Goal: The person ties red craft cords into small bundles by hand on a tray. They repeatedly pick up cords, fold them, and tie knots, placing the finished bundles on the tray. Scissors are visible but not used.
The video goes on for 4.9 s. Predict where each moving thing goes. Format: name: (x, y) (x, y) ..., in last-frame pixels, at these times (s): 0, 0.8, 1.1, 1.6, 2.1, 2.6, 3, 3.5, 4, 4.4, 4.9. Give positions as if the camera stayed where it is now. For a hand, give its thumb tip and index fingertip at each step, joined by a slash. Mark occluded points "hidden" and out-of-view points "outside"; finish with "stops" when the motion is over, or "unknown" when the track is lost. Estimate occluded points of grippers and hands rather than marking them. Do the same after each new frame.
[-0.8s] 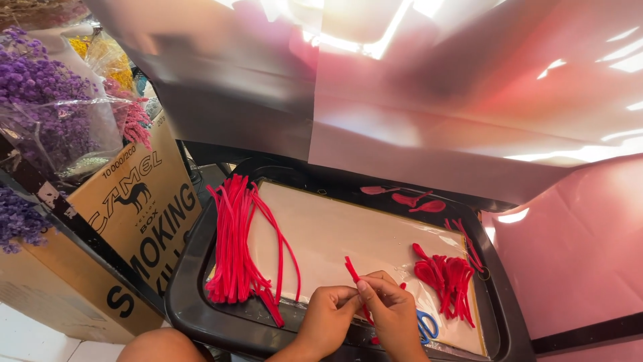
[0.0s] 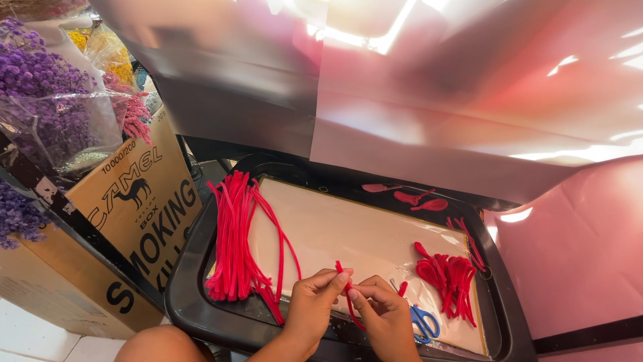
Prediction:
red craft cord: (349, 294) (349, 334) (361, 299) (373, 285) (372, 294) (379, 330) (350, 306) (344, 299) (348, 310) (363, 324) (361, 328)
left hand: (347, 275)/(355, 275) (365, 302)/(365, 310) (358, 301)/(354, 314) (334, 303)/(341, 304) (354, 306)/(335, 312) (378, 332)/(384, 336) (353, 292)/(357, 300) (344, 280)/(352, 285) (352, 289)/(355, 298) (368, 306)/(374, 314) (367, 309)/(363, 329)
right hand: (351, 294)/(344, 295) (354, 298)/(350, 297) (364, 291)/(367, 301) (403, 273)/(404, 282) (407, 274)/(410, 286) (397, 299)/(405, 310) (367, 330)/(363, 303) (344, 349)/(343, 343) (360, 322)/(356, 318) (364, 309)/(360, 304) (361, 313)/(370, 305)

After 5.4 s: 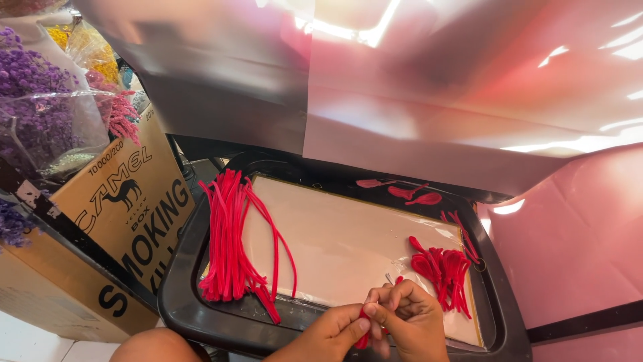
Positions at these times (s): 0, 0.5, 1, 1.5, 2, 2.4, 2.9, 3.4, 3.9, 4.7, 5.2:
red craft cord: (364, 328) (363, 320) (363, 324) (363, 326) (360, 332) (361, 326) (363, 326) (375, 316) (376, 322) (382, 335) (342, 274)
left hand: (373, 319)/(381, 333) (369, 328)/(370, 326) (371, 343)/(350, 345) (360, 306)/(356, 344) (364, 319)/(363, 337) (360, 306)/(351, 339) (362, 310)/(353, 338) (369, 321)/(369, 341) (369, 325)/(360, 344) (385, 345)/(393, 348) (353, 284)/(355, 283)
right hand: (368, 305)/(395, 311) (363, 313)/(391, 318) (366, 323)/(354, 323) (364, 321)/(360, 326) (363, 328)/(361, 328) (361, 320)/(358, 324) (362, 326)/(362, 327) (380, 306)/(380, 310) (386, 306)/(385, 309) (381, 310)/(381, 314) (420, 315)/(429, 319)

